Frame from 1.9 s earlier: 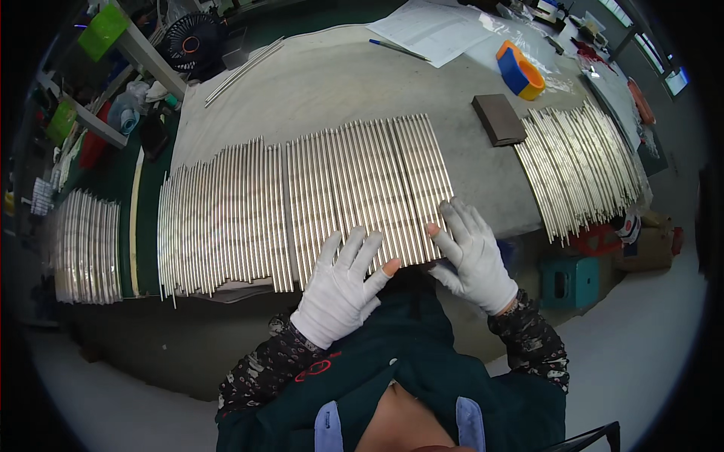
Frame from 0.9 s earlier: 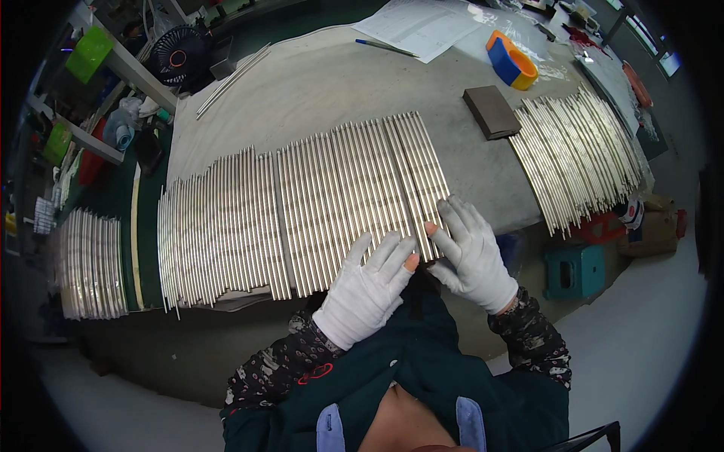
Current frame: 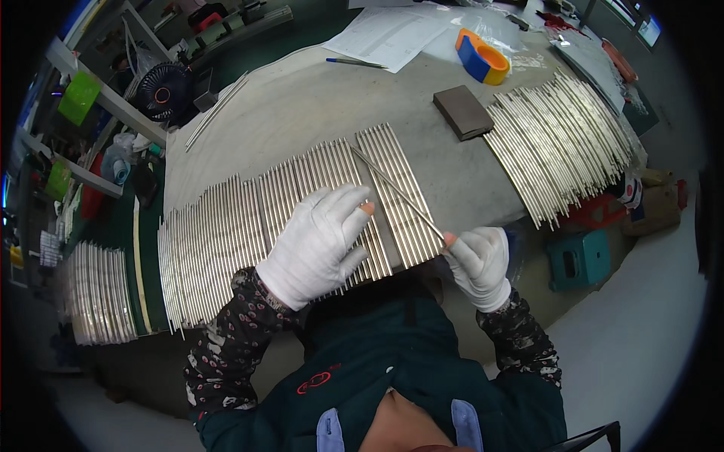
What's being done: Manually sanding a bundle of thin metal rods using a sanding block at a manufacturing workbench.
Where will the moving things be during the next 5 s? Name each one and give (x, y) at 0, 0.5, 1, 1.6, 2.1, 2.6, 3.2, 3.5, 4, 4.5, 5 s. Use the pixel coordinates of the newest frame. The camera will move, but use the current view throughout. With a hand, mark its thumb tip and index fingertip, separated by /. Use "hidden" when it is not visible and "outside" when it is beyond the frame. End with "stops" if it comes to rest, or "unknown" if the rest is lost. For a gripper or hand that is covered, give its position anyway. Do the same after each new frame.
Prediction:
dark brown sanding block: (463, 112) (463, 112) (463, 112) (463, 112) (463, 112) (463, 112) (469, 130) (469, 197) (455, 202) (450, 208) (449, 210)
thin metal rod: (402, 195) (419, 195) (421, 190) (426, 195) (420, 184) (419, 180) (423, 178) stops
left hand: (360, 255)/(374, 201) (404, 210)/(411, 169) (409, 194)/(418, 169) (407, 156)/(389, 136) (407, 140)/(398, 137) (418, 151)/(412, 148) stops
right hand: (440, 248)/(445, 240) (463, 244)/(464, 234) (462, 243)/(465, 235) (457, 244)/(461, 239) (451, 243)/(459, 241) (469, 210)/(485, 189) (457, 153)/(475, 113) (463, 220)/(478, 178) (456, 221)/(468, 180) (452, 227)/(463, 185) (451, 228)/(463, 187)

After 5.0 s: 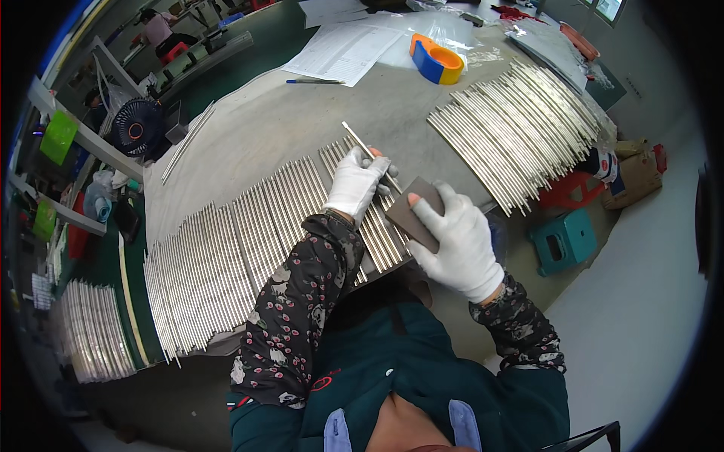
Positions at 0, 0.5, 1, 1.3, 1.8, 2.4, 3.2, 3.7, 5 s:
dark brown sanding block: (417, 211) (457, 187) (468, 186) (461, 188) (469, 185) (461, 197) stops
thin metal rod: (394, 183) (396, 180) (393, 182) (393, 182) (395, 181) (393, 188) (383, 195) stops
left hand: (384, 156)/(379, 155) (387, 156)/(379, 155) (386, 152)/(376, 153) (385, 156)/(376, 155) (390, 151)/(376, 156) (388, 169)/(373, 142) (415, 305)/(432, 269) (410, 298)/(421, 261) (417, 296)/(432, 247)
right hand: (423, 229)/(428, 187) (444, 213)/(456, 173) (450, 216)/(458, 173) (446, 218)/(454, 176) (449, 215)/(457, 174) (453, 219)/(463, 180) stops

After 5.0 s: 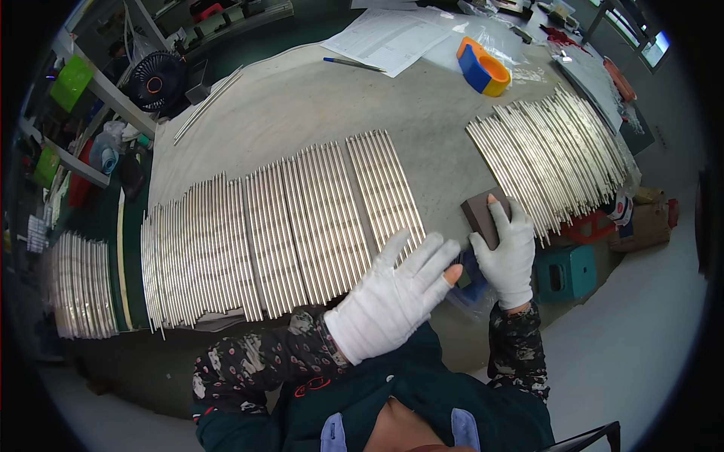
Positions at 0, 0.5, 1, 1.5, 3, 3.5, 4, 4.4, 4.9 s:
dark brown sanding block: (486, 216) (470, 229) (429, 220) (429, 207) (454, 237) (454, 236) (472, 189) (430, 197) (460, 187)
left hand: (424, 308)/(450, 263) (385, 189)/(396, 158) (392, 194)/(400, 159) (396, 194)/(403, 159) (393, 128)/(383, 114) (393, 137)/(391, 133) (397, 139)/(395, 136) (403, 142)/(400, 139) (406, 143)/(403, 138)
right hand: (476, 238)/(494, 199) (458, 254)/(480, 212) (428, 242)/(444, 200) (428, 227)/(441, 190) (426, 271)/(465, 217) (431, 264)/(465, 215) (446, 207)/(468, 175) (425, 225)/(442, 185) (440, 211)/(459, 174)

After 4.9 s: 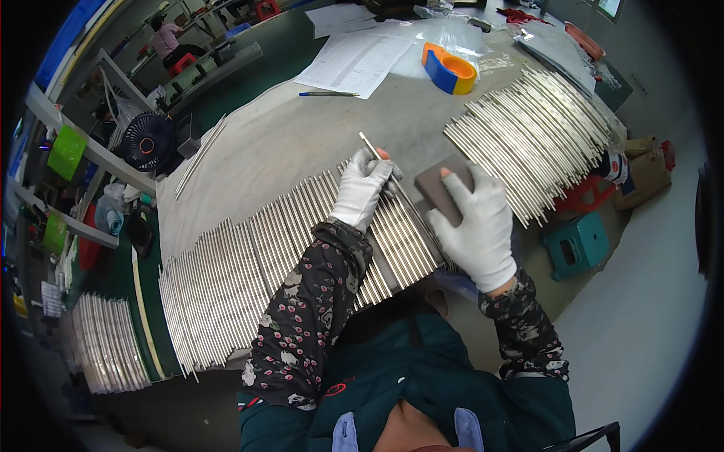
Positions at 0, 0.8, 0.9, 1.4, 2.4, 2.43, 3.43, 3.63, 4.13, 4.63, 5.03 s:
dark brown sanding block: (446, 189) (439, 200) (430, 204) (417, 209) (454, 198) (455, 199) (454, 200) (432, 206) (460, 187) (459, 190) (419, 215)
right hand: (432, 216)/(442, 177) (429, 228)/(438, 188) (432, 223)/(439, 185) (424, 220)/(430, 182) (450, 218)/(461, 183) (448, 222)/(458, 186) (447, 221)/(459, 187) (421, 235)/(433, 192) (447, 206)/(461, 173) (452, 208)/(462, 177) (412, 244)/(417, 201)

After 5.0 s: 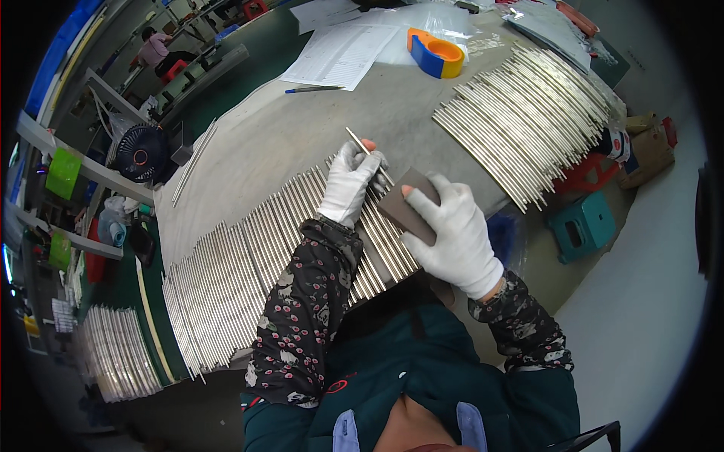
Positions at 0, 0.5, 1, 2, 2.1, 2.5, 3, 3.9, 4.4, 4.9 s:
dark brown sanding block: (411, 205) (455, 196) (438, 200) (460, 183) (406, 223) (463, 182) (462, 177) (436, 154) stops
thin metal rod: (398, 191) (399, 194) (398, 193) (404, 192) (402, 193) (405, 192) (403, 190) (398, 186) (412, 195) (395, 197)
left hand: (376, 153)/(370, 146) (378, 154)/(370, 145) (375, 155)/(368, 146) (380, 150)/(371, 142) (378, 155)/(368, 147) (382, 153)/(373, 145) (379, 153)/(370, 145) (377, 147)/(366, 139) (416, 236)/(413, 191) (442, 321)/(453, 262)
right hand: (406, 234)/(408, 191) (449, 217)/(460, 179) (431, 225)/(439, 182) (453, 202)/(465, 167) (404, 251)/(403, 210) (454, 201)/(467, 170) (454, 197)/(464, 163) (432, 180)/(434, 145) (435, 182)/(438, 145) (437, 180)/(441, 144)

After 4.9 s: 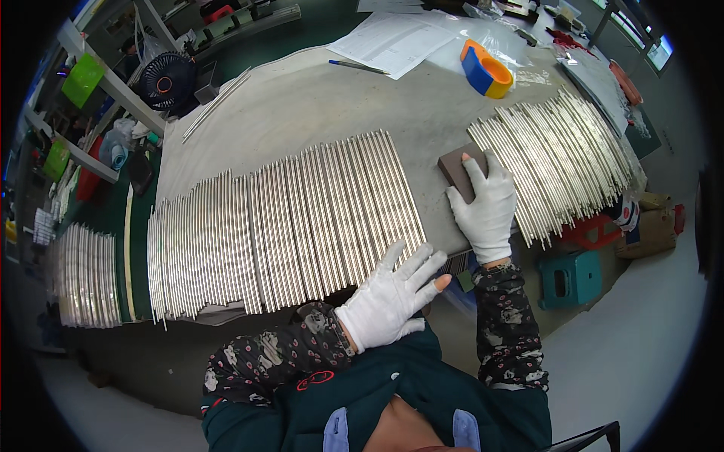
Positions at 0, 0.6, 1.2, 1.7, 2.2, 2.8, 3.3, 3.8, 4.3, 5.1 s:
dark brown sanding block: (464, 169) (465, 171) (464, 170) (465, 171) (466, 171) (425, 210) (472, 200) (459, 241) (453, 241) (461, 230)
left hand: (421, 330)/(449, 274) (427, 316)/(443, 266) (425, 317)/(442, 266) (426, 323)/(449, 271) (389, 212)/(403, 168) (391, 194)/(403, 164) (391, 191)/(404, 163) (399, 150)/(387, 125) (399, 143)/(382, 129) (405, 133)/(399, 132)
right hand: (453, 190)/(468, 157) (455, 190)/(470, 158) (454, 191)/(469, 158) (454, 192)/(470, 159) (455, 193)/(471, 160) (427, 227)/(440, 189) (461, 222)/(477, 187) (442, 266)/(467, 224) (430, 266)/(461, 223) (439, 256)/(474, 214)

